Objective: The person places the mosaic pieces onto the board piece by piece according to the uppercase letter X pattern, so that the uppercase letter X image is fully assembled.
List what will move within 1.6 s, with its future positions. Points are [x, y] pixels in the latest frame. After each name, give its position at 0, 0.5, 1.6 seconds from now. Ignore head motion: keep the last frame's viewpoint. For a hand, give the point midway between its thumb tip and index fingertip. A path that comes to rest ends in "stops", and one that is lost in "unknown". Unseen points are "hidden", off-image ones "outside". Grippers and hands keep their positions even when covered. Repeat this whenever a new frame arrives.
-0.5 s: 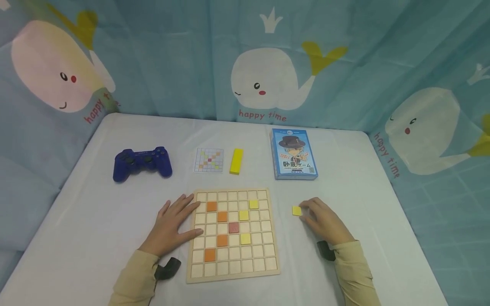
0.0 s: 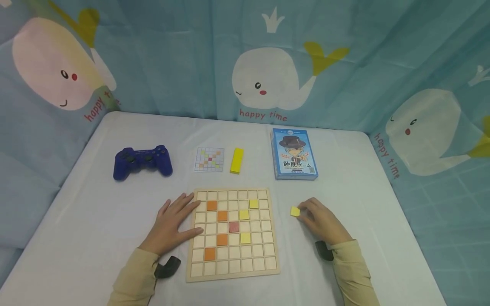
yellow square mosaic tile: [295, 212] [279, 220] [259, 249]
right hand: [295, 215] [279, 224] [258, 253]

